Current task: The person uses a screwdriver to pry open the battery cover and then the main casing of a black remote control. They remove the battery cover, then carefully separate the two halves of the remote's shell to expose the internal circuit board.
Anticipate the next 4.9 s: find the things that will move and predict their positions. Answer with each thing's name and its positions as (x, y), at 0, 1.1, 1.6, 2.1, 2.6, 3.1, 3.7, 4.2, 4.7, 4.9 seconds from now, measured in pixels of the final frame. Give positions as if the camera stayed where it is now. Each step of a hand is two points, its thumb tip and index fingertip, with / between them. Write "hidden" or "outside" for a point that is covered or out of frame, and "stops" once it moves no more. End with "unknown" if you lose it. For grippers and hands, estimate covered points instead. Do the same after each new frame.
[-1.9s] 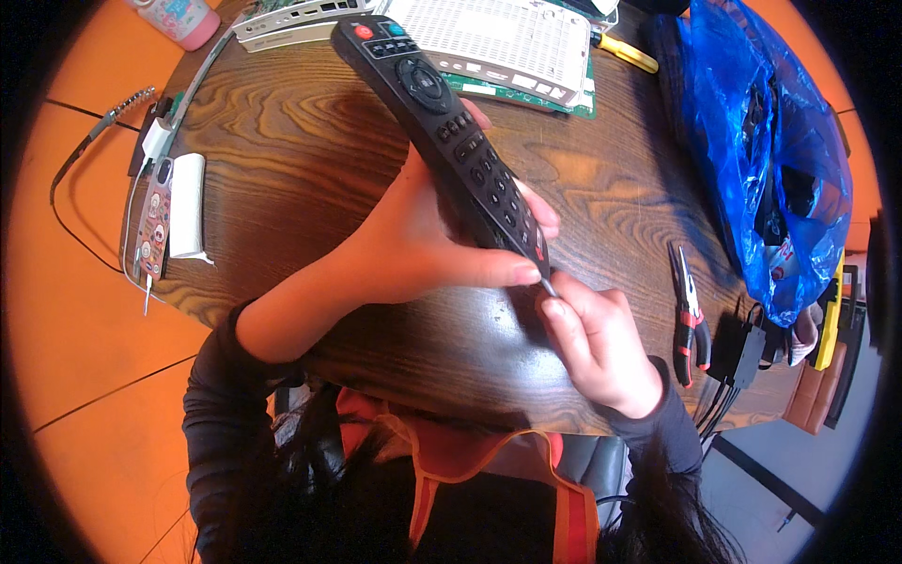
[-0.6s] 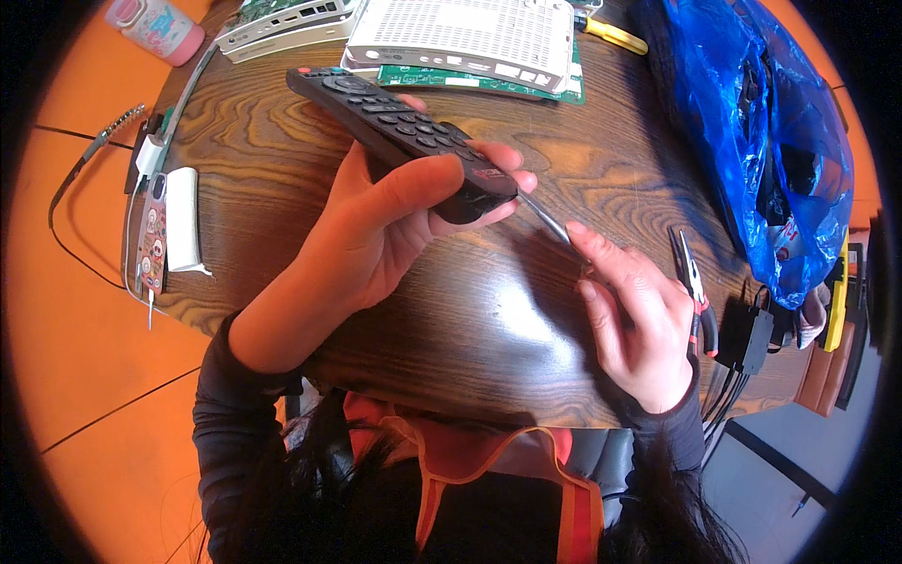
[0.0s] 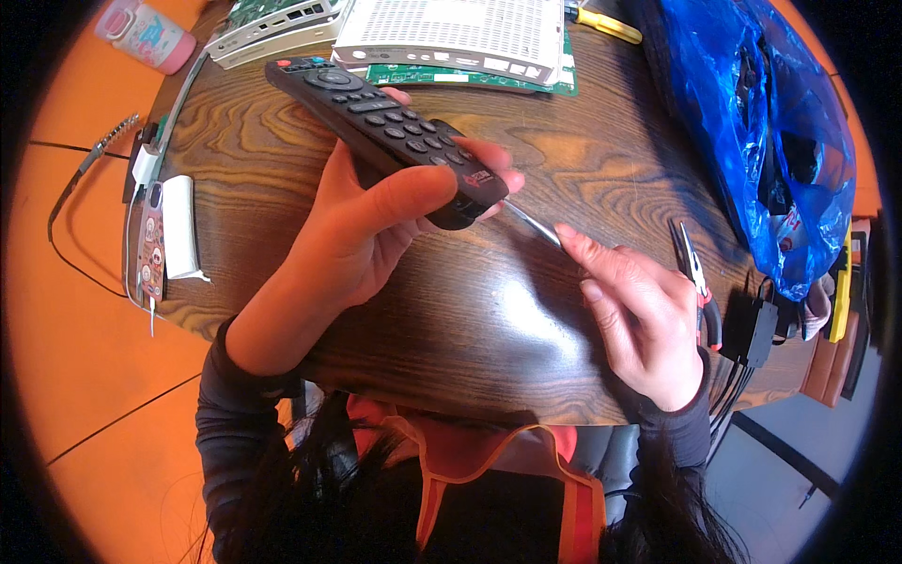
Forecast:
black remote control: (392, 135) (377, 135) (404, 139) (427, 157) (419, 152) (413, 147) (426, 157) (453, 189) (460, 206) (420, 162)
red-handled flathead screwdriver: (564, 247) (531, 240) (543, 246) (564, 255) (563, 256) (542, 226) (592, 247) (554, 278) (548, 332) (591, 282)
left hand: (432, 171)/(435, 78) (480, 208)/(418, 89) (488, 229)/(435, 123) (409, 130)/(461, 129) (461, 199)/(456, 132) (480, 207)/(460, 138) (425, 228)/(466, 132) (418, 282)/(494, 150) (373, 346)/(519, 187) (320, 233)/(478, 129)
right hand: (589, 284)/(562, 232) (567, 286)/(537, 234) (601, 284)/(555, 241) (598, 291)/(570, 241) (600, 288)/(572, 245) (580, 270)/(553, 221) (595, 274)/(559, 231) (575, 299)/(545, 266) (557, 345)/(519, 317) (592, 302)/(578, 267)

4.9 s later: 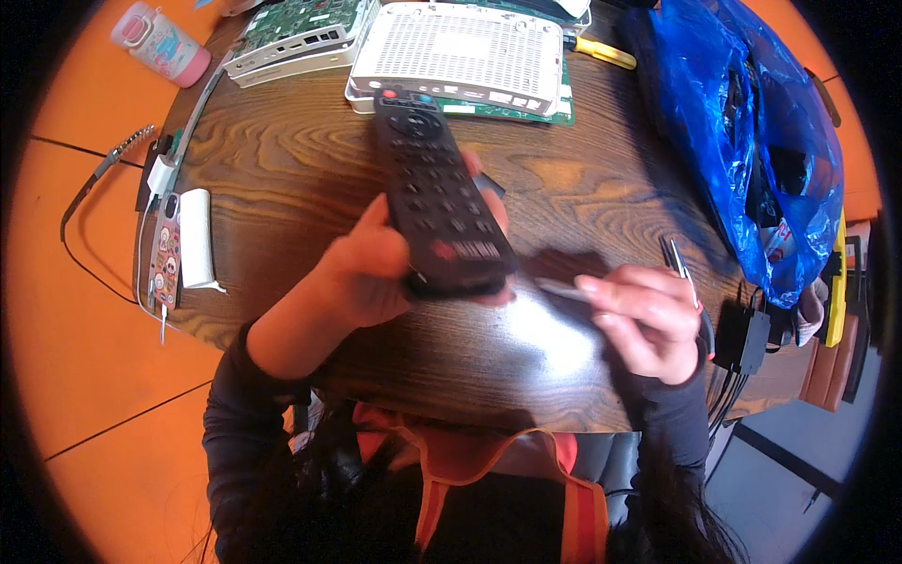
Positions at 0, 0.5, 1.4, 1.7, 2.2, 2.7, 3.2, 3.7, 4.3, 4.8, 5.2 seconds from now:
black remote control: (434, 190) (421, 180) (470, 212) (477, 220) (442, 187) (410, 171) (427, 180) (412, 169) (416, 165) (417, 187) (425, 192)
red-handled flathead screwdriver: (585, 296) (585, 287) (570, 289) (582, 308) (603, 290) (580, 305) (554, 300) (515, 267) (558, 276) (542, 292) (535, 294)
left hand: (349, 250)/(484, 159) (326, 181)/(456, 146) (486, 280)/(502, 186) (509, 318)/(511, 210) (478, 247)/(483, 176) (503, 258)/(440, 149) (492, 272)/(491, 205) (506, 235)/(420, 149) (505, 242)/(447, 155) (513, 279)/(491, 181) (502, 285)/(494, 186)
right hand: (587, 315)/(573, 282) (590, 306)/(567, 260) (570, 298)/(547, 259) (583, 318)/(555, 282) (608, 302)/(584, 265) (589, 324)/(557, 268) (584, 330)/(547, 279) (534, 316)/(518, 256) (585, 319)/(559, 256) (584, 333)/(547, 278) (579, 333)/(543, 283)

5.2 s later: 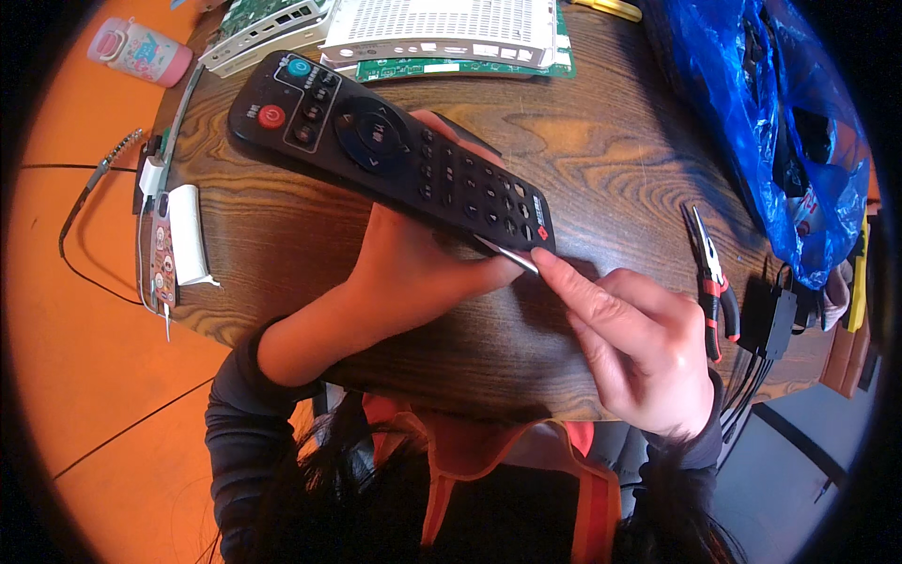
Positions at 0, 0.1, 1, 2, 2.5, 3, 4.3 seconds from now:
black remote control: (409, 162) (413, 164) (411, 159) (493, 184) (497, 180) (491, 195) (531, 214)
red-handled flathead screwdriver: (538, 272) (540, 277) (533, 261) (640, 300) (643, 298) (701, 246) (706, 188)
left hand: (504, 261)/(484, 150) (510, 269)/(494, 155) (516, 238)/(488, 158) (527, 338)/(546, 191) (519, 315)/(546, 204) (457, 326)/(551, 203) (497, 297)/(535, 202)
right hand: (591, 315)/(546, 259) (586, 320)/(540, 260) (570, 309)/(537, 243) (533, 355)/(595, 291) (538, 345)/(603, 290) (670, 237)/(672, 219) (678, 216)/(695, 136)

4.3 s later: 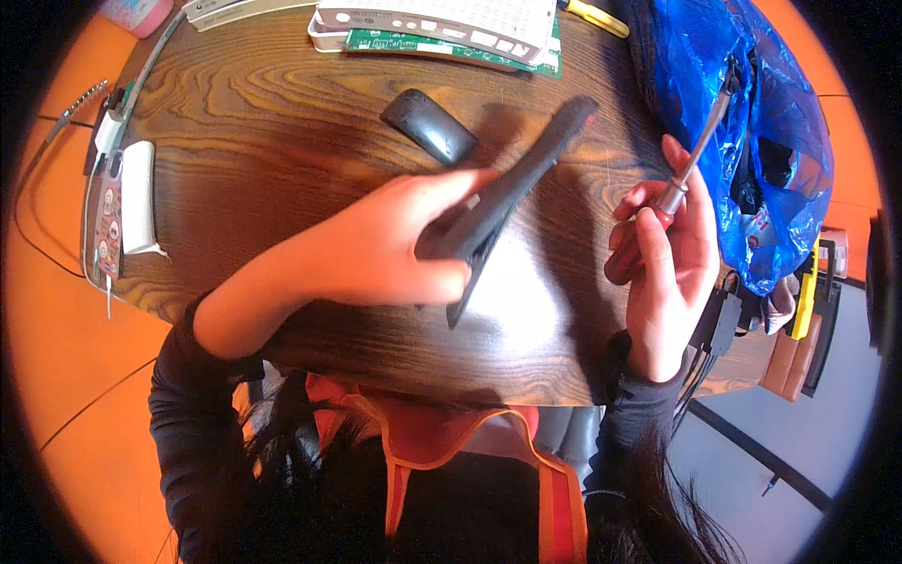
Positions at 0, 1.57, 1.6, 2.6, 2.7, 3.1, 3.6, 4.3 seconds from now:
black remote control: (505, 200) (486, 165) (485, 163) (486, 180) (485, 177) (485, 182) (483, 184) (490, 184)
red-handled flathead screwdriver: (672, 195) (577, 274) (577, 270) (582, 226) (583, 226) (621, 225) (603, 217) (603, 215)
left hand: (468, 278)/(506, 190) (472, 244)/(455, 179) (478, 243)/(450, 185) (470, 241)/(456, 158) (462, 241)/(452, 164) (477, 244)/(471, 195) (475, 247)/(471, 189) (480, 258)/(456, 170)
right hand: (644, 216)/(666, 148) (613, 323)/(565, 241) (608, 323)/(562, 238) (596, 238)/(568, 226) (603, 242)/(574, 221) (635, 241)/(594, 196) (627, 235)/(594, 207) (628, 242)/(608, 233)

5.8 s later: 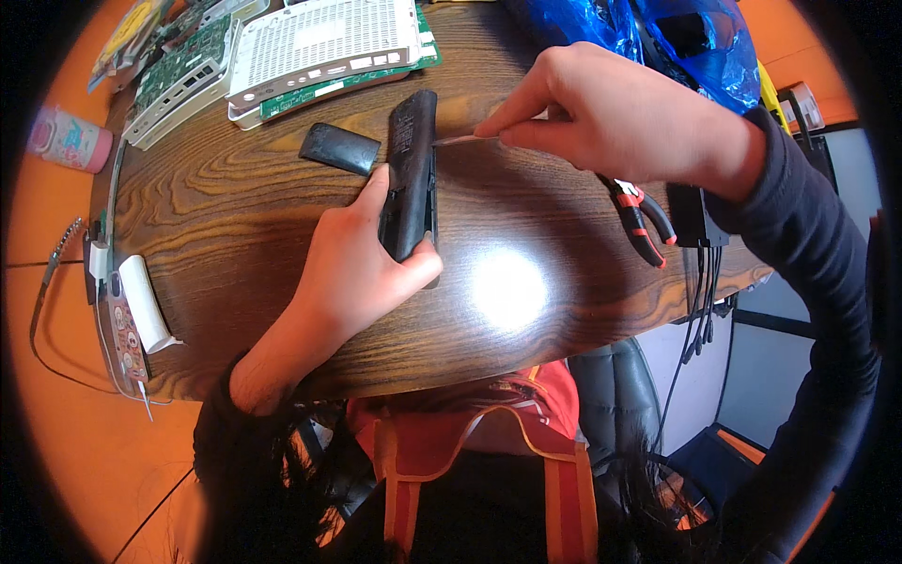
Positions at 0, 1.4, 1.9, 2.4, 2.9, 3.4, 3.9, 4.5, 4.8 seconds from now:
black remote control: (411, 180) (422, 179) (399, 161) (407, 148) (419, 154) (404, 167) (412, 170) stops
red-handled flathead screwdriver: (496, 135) (464, 123) (524, 134) (543, 158) (535, 164) (532, 138) (525, 176) (536, 164) (518, 176)
left hand: (425, 244)/(405, 188) (441, 264)/(409, 152) (398, 224)/(383, 133) (398, 213)/(378, 132) (403, 221)/(391, 142) (387, 226)/(387, 148) (394, 235)/(390, 162) (391, 223)/(393, 151) (392, 225)/(393, 150)
right hand: (501, 129)/(477, 116) (439, 223)/(453, 173) (521, 149)/(508, 149) (586, 186)/(554, 148) (578, 188)/(542, 157) (563, 155)/(525, 139) (534, 156)/(532, 180) (572, 182)/(547, 156) (563, 197)/(530, 165)

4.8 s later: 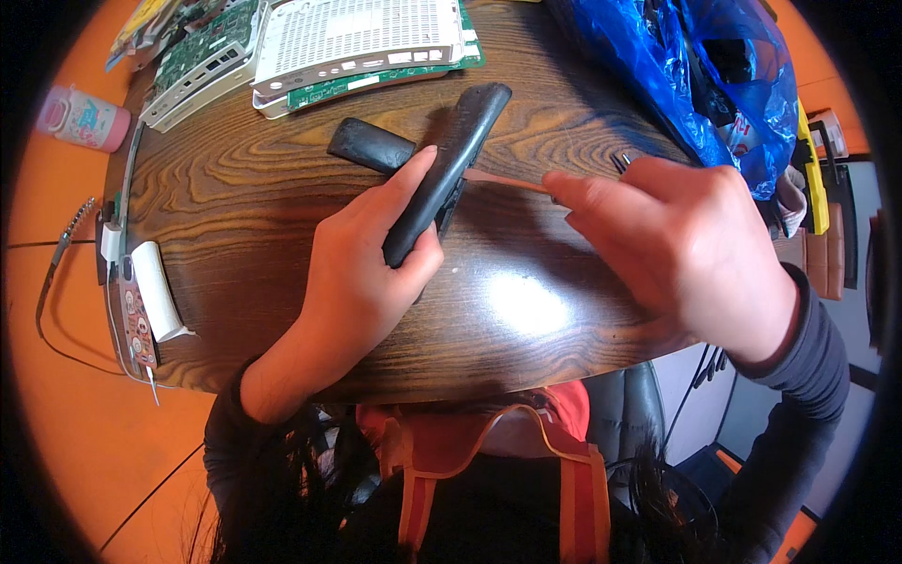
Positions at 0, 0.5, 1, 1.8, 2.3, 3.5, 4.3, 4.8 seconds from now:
black remote control: (444, 179) (470, 199) (435, 171) (421, 136) (429, 146) (416, 126) (404, 119) (422, 129)
red-handled flathead screwdriver: (561, 196) (534, 205) (626, 185) (625, 115) (655, 159) (550, 178) (542, 183) (542, 183)
left hand: (423, 231)/(430, 153) (437, 255)/(455, 173) (404, 222)/(419, 148) (412, 198)/(395, 112) (419, 207)/(402, 121) (352, 134)/(437, 127) (357, 146)/(421, 118) (387, 155)/(409, 119)
right hand: (605, 223)/(576, 186) (545, 199)/(543, 207) (643, 186)/(619, 171) (597, 248)/(612, 144) (735, 250)/(706, 158) (543, 264)/(549, 203) (597, 563)/(631, 560) (475, 229)/(512, 88)

